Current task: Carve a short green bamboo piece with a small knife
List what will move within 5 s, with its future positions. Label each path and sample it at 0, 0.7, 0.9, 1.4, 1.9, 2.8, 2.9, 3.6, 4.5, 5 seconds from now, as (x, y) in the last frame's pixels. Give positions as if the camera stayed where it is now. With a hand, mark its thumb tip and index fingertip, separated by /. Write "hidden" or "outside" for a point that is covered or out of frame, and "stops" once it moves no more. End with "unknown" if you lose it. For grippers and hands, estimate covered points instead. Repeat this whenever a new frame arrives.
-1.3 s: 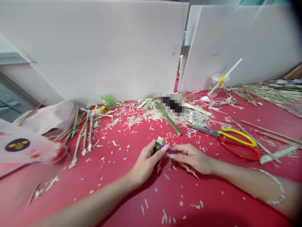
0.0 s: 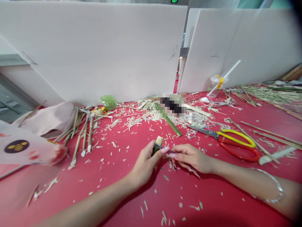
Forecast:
right hand: (169, 154)/(173, 166) (170, 154)/(170, 163) (169, 154)/(171, 163) (170, 156)/(168, 168) (170, 156)/(171, 165) (170, 155)/(172, 167) (170, 155)/(172, 168) (170, 156)/(170, 167) (169, 155)/(169, 168) (169, 155)/(168, 170)

